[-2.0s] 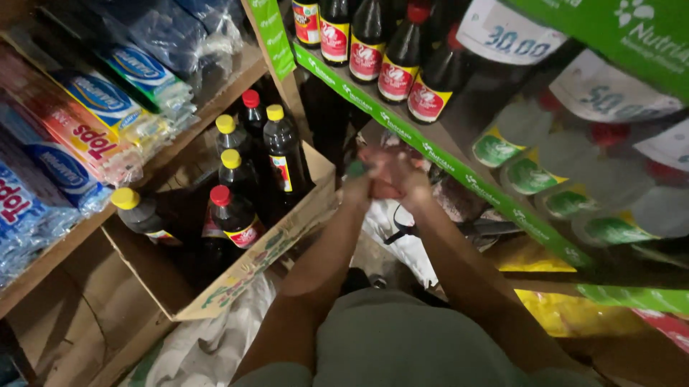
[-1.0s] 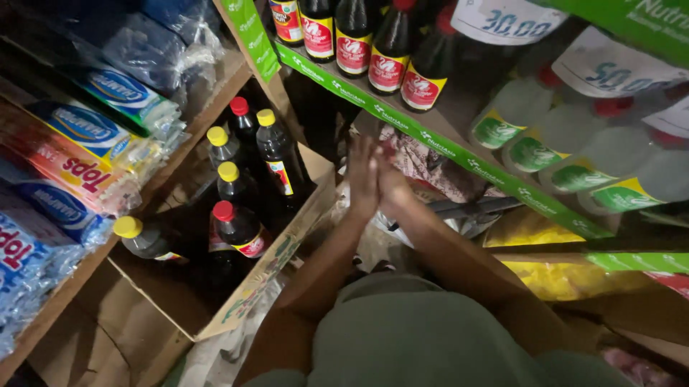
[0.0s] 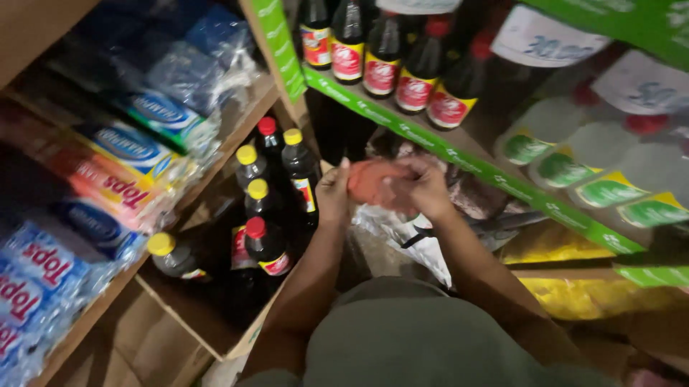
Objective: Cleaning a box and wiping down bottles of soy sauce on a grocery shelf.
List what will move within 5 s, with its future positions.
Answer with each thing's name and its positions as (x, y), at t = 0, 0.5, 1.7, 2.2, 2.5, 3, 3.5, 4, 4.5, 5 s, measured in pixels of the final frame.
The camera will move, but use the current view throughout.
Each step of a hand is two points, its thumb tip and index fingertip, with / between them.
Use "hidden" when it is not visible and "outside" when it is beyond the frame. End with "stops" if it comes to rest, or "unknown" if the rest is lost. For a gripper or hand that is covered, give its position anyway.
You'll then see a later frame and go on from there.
round red and green cloth: (379, 183) (240, 142) hidden (246, 297) (253, 253) (268, 275) (273, 253) (253, 257) (277, 255) (272, 235)
red-capped Silver Swan soy sauce bottle: (269, 252) (269, 252) (253, 273) (270, 292) (280, 293) (261, 273) (268, 276) (268, 277) (249, 289) (222, 279)
left hand: (344, 165)/(350, 174) (295, 206)/(305, 209) (277, 278)/(221, 271) (276, 283)/(242, 275) (269, 282)/(256, 276) (276, 288)/(239, 272) (286, 282)/(243, 270) (293, 279)/(239, 279) (276, 293)/(229, 280) (243, 280)/(221, 271)
right hand: (386, 186)/(388, 171) (289, 155)/(270, 115) unknown

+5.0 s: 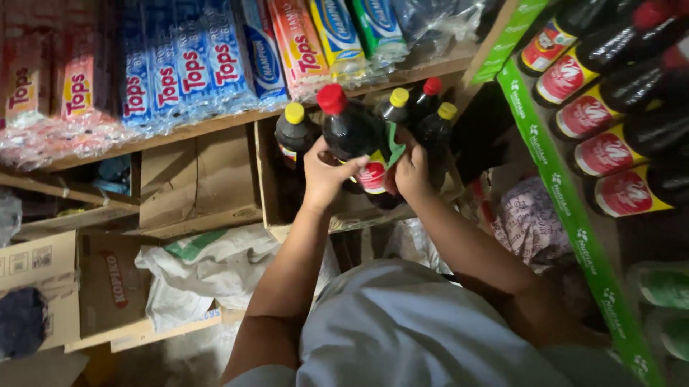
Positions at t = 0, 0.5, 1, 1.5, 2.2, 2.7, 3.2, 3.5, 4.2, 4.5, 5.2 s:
round red and green cloth: (395, 153) (411, 198) (436, 168) (415, 177) (444, 126) (432, 77) (424, 127) (420, 179) (508, 203) (511, 212) (600, 266)
red-capped Silver Swan soy sauce bottle: (358, 145) (368, 124) (372, 129) (392, 143) (401, 170) (401, 106) (404, 104) (398, 80) (520, 100) (501, 103) outside
left hand: (365, 161)/(355, 142) (357, 128)/(353, 107) (386, 118)/(367, 112) (396, 158)/(389, 135) (396, 197)/(405, 160) (408, 165)/(365, 113) (404, 170)/(396, 125) (404, 158)/(396, 114) (524, 158)/(517, 100) (518, 144)/(499, 105) outside
right hand: (399, 141)/(392, 129) (419, 159)/(402, 156) (438, 154)/(423, 138) (425, 135)/(404, 131) (412, 119)/(397, 101) (415, 31)/(431, 5) (438, 86)/(425, 78) (412, 161)/(425, 125) (488, 192)/(502, 147) (514, 191)/(528, 180) (618, 240)/(626, 218)

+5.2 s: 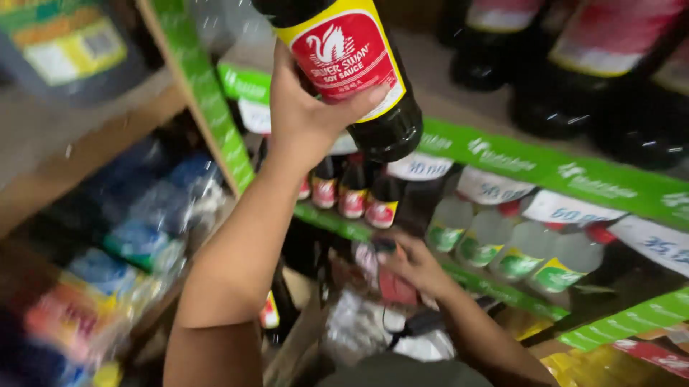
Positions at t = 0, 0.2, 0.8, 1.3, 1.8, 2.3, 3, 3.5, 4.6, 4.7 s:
round red and green cloth: (394, 277) (429, 264) (534, 251) (447, 195) (439, 156) (430, 140) (432, 181) (308, 230) (229, 295) (218, 303)
red-capped Silver Swan soy sauce bottle: (339, 54) (376, 6) (418, 55) outside outside outside outside hidden hidden hidden
left hand: (378, 95)/(325, 36) (405, 50)/outside (418, 61)/(410, 12) (449, 7)/outside (431, 86)/(410, 58) (425, 67)/(425, 29) (453, 90)/(448, 48) (306, 249)/(304, 240) (260, 337)/(221, 330) (263, 337)/(223, 331)
right hand: (382, 256)/(378, 238) (437, 263)/(414, 230) (549, 259)/(514, 212) (450, 220)/(442, 153) (437, 174)/(434, 125) (432, 157)/(427, 108) (430, 203)/(424, 147) (306, 232)/(314, 199) (236, 294)/(222, 274) (223, 312)/(207, 290)

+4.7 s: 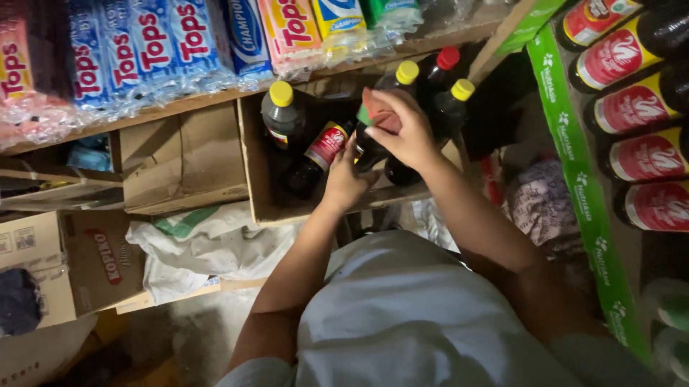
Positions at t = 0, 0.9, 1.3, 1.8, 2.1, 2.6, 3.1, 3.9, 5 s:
round red and green cloth: (379, 113) (466, 109) (523, 60) (490, 62) (505, 100) (541, 106) (514, 87) (402, 144) (271, 156)
yellow-capped soy sauce bottle: (367, 148) (388, 144) (417, 135) (426, 130) (426, 143) (438, 148) (431, 131) (392, 113) (318, 134)
left hand: (378, 174)/(354, 133) (311, 132)/(342, 137) (343, 158)/(359, 145) (371, 191)/(346, 156) (383, 201)/(355, 167) (361, 176)/(360, 128) (401, 196)/(408, 130) (396, 185)/(370, 114) (281, 167)/(288, 157)
right hand: (375, 125)/(381, 89) (461, 118)/(474, 88) (548, 31)/(526, 21) (548, 81)/(491, 43) (484, 117)/(498, 63) (501, 124)/(499, 57) (476, 96)/(507, 55) (397, 155)/(401, 118) (332, 148)/(314, 124)

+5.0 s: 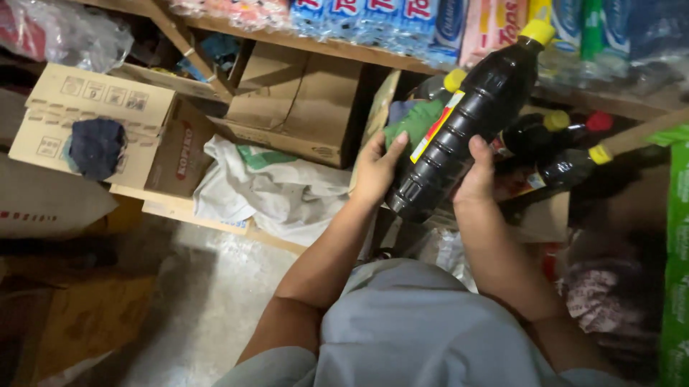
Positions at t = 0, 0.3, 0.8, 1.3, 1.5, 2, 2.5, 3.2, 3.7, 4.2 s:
round red and green cloth: (415, 121) (356, 125) (327, 143) (330, 115) stops
yellow-capped soy sauce bottle: (463, 124) (460, 124) (492, 151) (510, 173) (516, 174) (497, 179) (433, 147) (321, 129) (338, 125) (378, 149)
round navy and orange cloth: (96, 147) (96, 147) (96, 147) (96, 147) (96, 147) (96, 147) (96, 147) (96, 147) (128, 108) (287, 105)
left hand: (405, 138)/(410, 133) (330, 127)/(336, 119) (324, 139)/(316, 129) (329, 153)/(323, 150) (343, 166)/(325, 159) (407, 179)/(398, 159) (425, 232)/(397, 154) (216, 124)/(192, 113) (177, 120)/(173, 115) (291, 105)/(290, 98)
right hand: (477, 139)/(458, 116) (455, 144)/(444, 111) (497, 163)/(479, 135) (518, 181)/(495, 157) (520, 185)/(494, 160) (489, 194)/(496, 160) (439, 190)/(436, 142) (315, 150)/(323, 127) (326, 142)/(335, 123) (363, 170)/(369, 140)

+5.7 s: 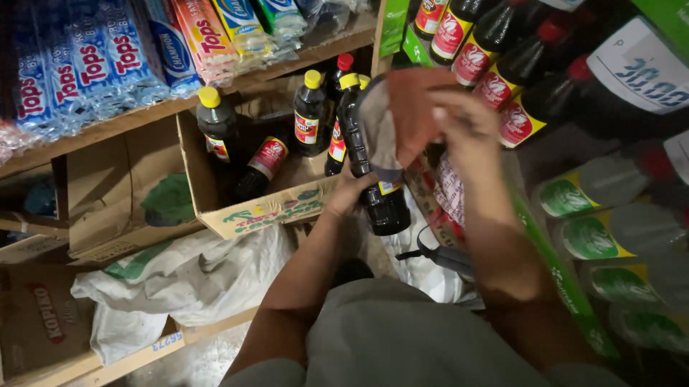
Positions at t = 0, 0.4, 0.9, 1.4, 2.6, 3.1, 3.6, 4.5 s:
yellow-capped soy sauce bottle: (372, 161) (369, 165) (354, 132) (348, 114) (331, 92) (340, 96) (336, 97) (331, 109)
round navy and orange cloth: (401, 116) (338, 81) (320, 33) (362, 24) (350, 50) (300, 28) (319, 57) (343, 74)
left hand: (381, 176)/(367, 150) (379, 166)/(363, 131) (341, 157)/(359, 125) (340, 130)/(349, 107) (319, 104)/(327, 86) (340, 125)/(336, 81) (341, 120)/(339, 83) (315, 124)/(338, 104)
right hand: (432, 115)/(432, 95) (336, 119)/(363, 62) (367, 51)/(348, 51) (390, 39)/(387, 45) (404, 67)/(398, 51) (322, 76)/(357, 42) (343, 78)/(364, 62) (360, 81)/(369, 71)

